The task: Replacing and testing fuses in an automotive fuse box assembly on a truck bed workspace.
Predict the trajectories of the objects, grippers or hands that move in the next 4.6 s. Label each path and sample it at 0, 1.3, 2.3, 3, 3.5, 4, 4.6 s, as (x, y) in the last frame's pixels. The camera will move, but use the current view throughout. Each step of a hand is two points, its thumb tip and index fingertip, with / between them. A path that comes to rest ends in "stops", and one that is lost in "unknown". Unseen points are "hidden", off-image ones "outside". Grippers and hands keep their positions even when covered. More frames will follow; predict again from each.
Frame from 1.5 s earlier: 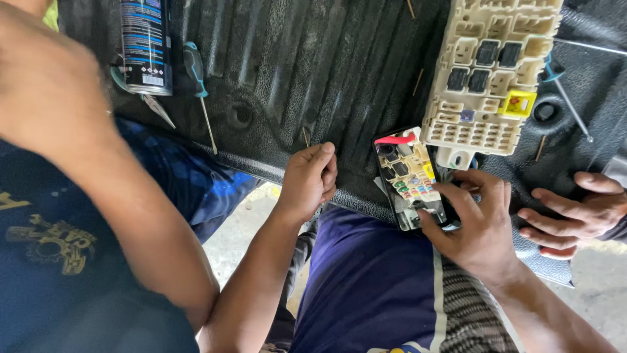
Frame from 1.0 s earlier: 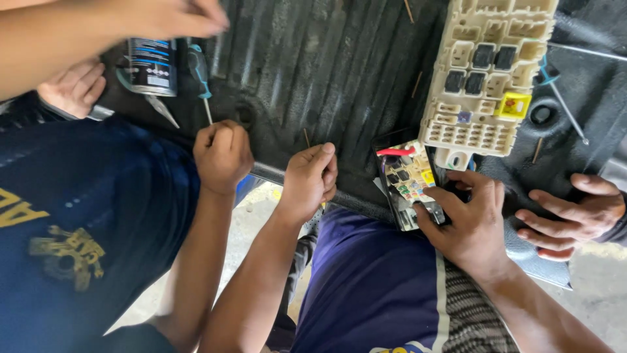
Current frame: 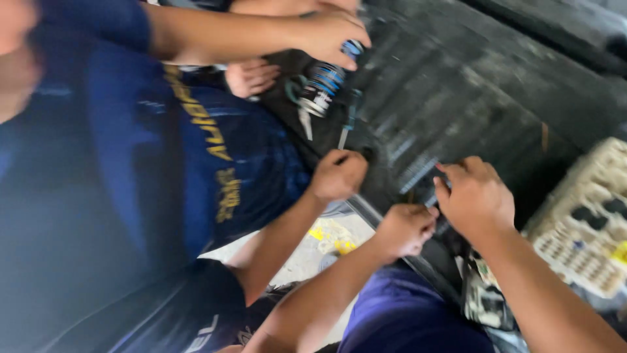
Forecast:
handful of colored blade fuses: hidden hidden (450, 268) (512, 328) (518, 338) (496, 321) hidden
small reddish-brown blade fuse: hidden hidden hidden hidden hidden (574, 346) (561, 318)
left hand: (432, 210)/(432, 224) (430, 231)/(442, 232) (456, 250)/(481, 265) (500, 275)/(556, 323) (512, 278)/(577, 330) (517, 301)/(533, 322) (532, 316)/(540, 320)
right hand: (437, 180)/(443, 169) (558, 245)/(572, 231) (585, 283)/outside (548, 340)/(569, 332) (546, 347)/(558, 332) outside/(606, 350) (557, 339)/(577, 324)

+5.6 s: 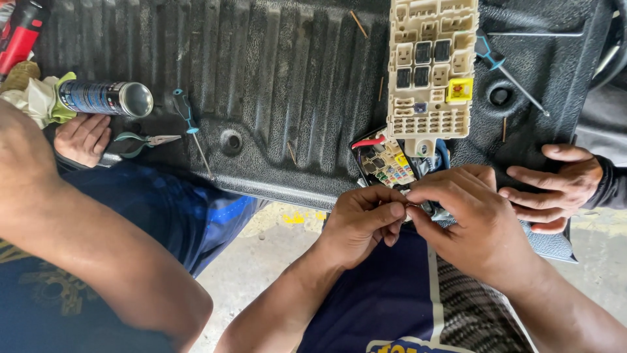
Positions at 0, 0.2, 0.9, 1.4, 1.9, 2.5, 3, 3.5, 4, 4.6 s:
small reddish-brown blade fuse: (409, 204) (408, 212) (468, 144) (399, 131) (394, 133) (396, 135) (396, 134) stops
left hand: (397, 206)/(404, 202) (408, 224)/(406, 224) (303, 166)/(305, 196) (361, 136)/(377, 125) (374, 132)/(393, 125) (376, 133)/(395, 126) (378, 130)/(395, 124) (380, 131)/(394, 131) stops
right hand: (411, 214)/(412, 199) (418, 235)/(413, 225) (475, 153)/(480, 145) (413, 131)/(410, 135) (409, 136)/(408, 143) (408, 136)/(406, 141) (408, 135)/(406, 140) (407, 142)/(407, 138) (406, 143)/(402, 138) (414, 142)/(409, 139)

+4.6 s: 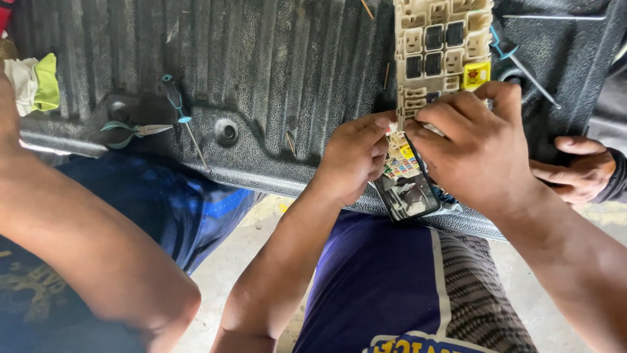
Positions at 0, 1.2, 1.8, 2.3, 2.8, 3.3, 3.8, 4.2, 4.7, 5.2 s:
handful of colored blade fuses: hidden hidden hidden hidden (361, 222) (373, 235) (373, 247) (339, 227) (313, 203) (321, 191)
small red blade fuse: hidden hidden hidden hidden hidden hidden hidden (406, 120) (399, 128) (396, 130)
left hand: (383, 122)/(402, 120) (382, 122)/(400, 124) (382, 120)/(401, 121) (344, 147)/(364, 163) (330, 181)/(398, 193) (336, 192)/(414, 199) (352, 198)/(419, 211) (345, 196)/(363, 215) (306, 176)/(323, 187) (315, 161)/(333, 174)
right hand: (421, 131)/(416, 127) (418, 139)/(408, 130) (416, 134)/(404, 128) (442, 154)/(445, 144) (421, 229)/(418, 217) (399, 238)/(395, 221) (386, 244)/(386, 233) (409, 119)/(415, 121) (402, 137)/(403, 128) (404, 141)/(401, 134)

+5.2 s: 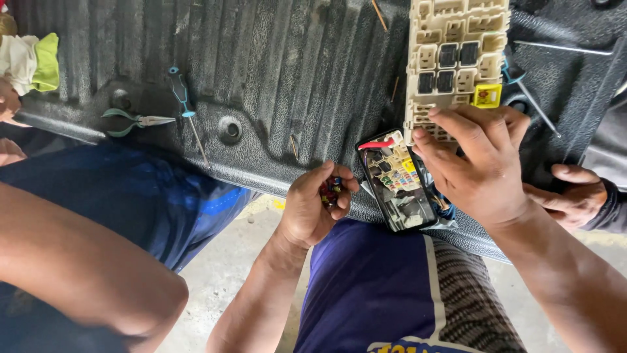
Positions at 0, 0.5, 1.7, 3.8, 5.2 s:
handful of colored blade fuses: (331, 191) (334, 193) (334, 193) (365, 205) hidden
small red blade fuse: (416, 135) (419, 131) (419, 130) (427, 124) (427, 124)
left hand: (328, 161)/(345, 174) (330, 161)/(349, 176) (329, 164)/(347, 177) (317, 159)/(403, 170) (325, 160)/(418, 170)
right hand: (422, 147)/(421, 140) (419, 141)/(419, 132) (424, 148)/(425, 130) (419, 256)/(417, 230) (379, 226)/(385, 222)

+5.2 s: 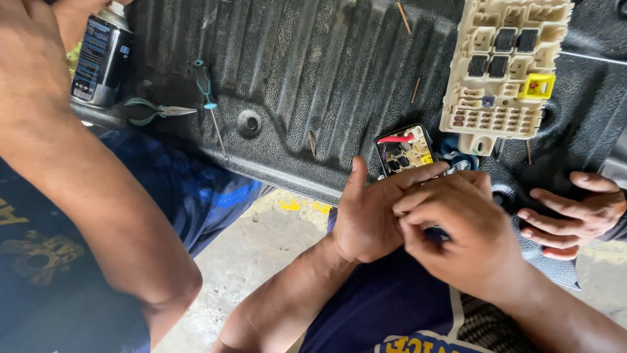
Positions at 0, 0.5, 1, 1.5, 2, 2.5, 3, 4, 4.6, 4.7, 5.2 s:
small brown blade fuse: hidden (416, 197) (534, 143) (520, 125) (458, 120) (456, 121) (461, 121) stops
left hand: (348, 157)/(441, 171) (345, 157)/(432, 170) (289, 131)/(304, 152) (311, 135)/(325, 161) (411, 120)/(425, 120) (446, 113)/(450, 127) (448, 115)/(452, 121) (447, 115)/(450, 127) (453, 118)/(452, 129) stops
right hand: (402, 224)/(411, 219) (419, 206)/(434, 196) (542, 207)/(535, 198) (540, 162)/(545, 183) (467, 125)/(471, 125) (464, 126)/(469, 128) (474, 131)/(475, 120) (466, 146)/(467, 127) (461, 141)/(469, 124) stops

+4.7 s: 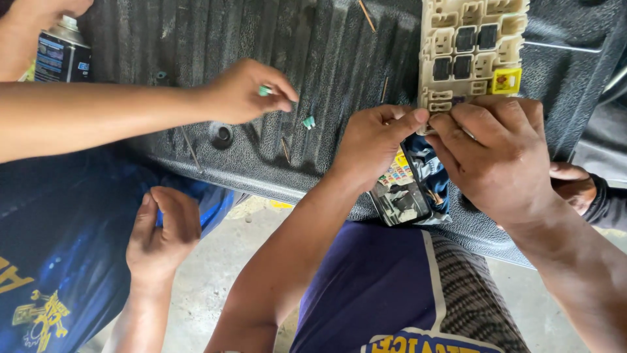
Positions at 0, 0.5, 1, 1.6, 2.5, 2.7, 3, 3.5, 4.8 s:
beige fuse box: (471, 53) (471, 53) (471, 53) (471, 53) (463, 63) (463, 59) (467, 69) (464, 63) (464, 63)
small brown blade fuse: (432, 118) (431, 117) (445, 115) (446, 118) (449, 127) (447, 124) (451, 132) (432, 124) (432, 124)
left hand: (423, 113)/(424, 124) (424, 114)/(424, 121) (425, 122)/(428, 124) (434, 120)/(424, 123) (435, 130)/(431, 133) (434, 130)/(430, 134) (437, 133)/(433, 138) (404, 130)/(413, 133) (287, 119)/(379, 119)
right hand: (430, 135)/(434, 117) (430, 136)/(435, 118) (442, 137)/(456, 113) (451, 123)/(547, 35) (456, 131)/(523, 21) (455, 131)/(515, 26) (462, 137)/(515, 38) (533, 110)/(544, 60) (509, 149)/(512, 132)

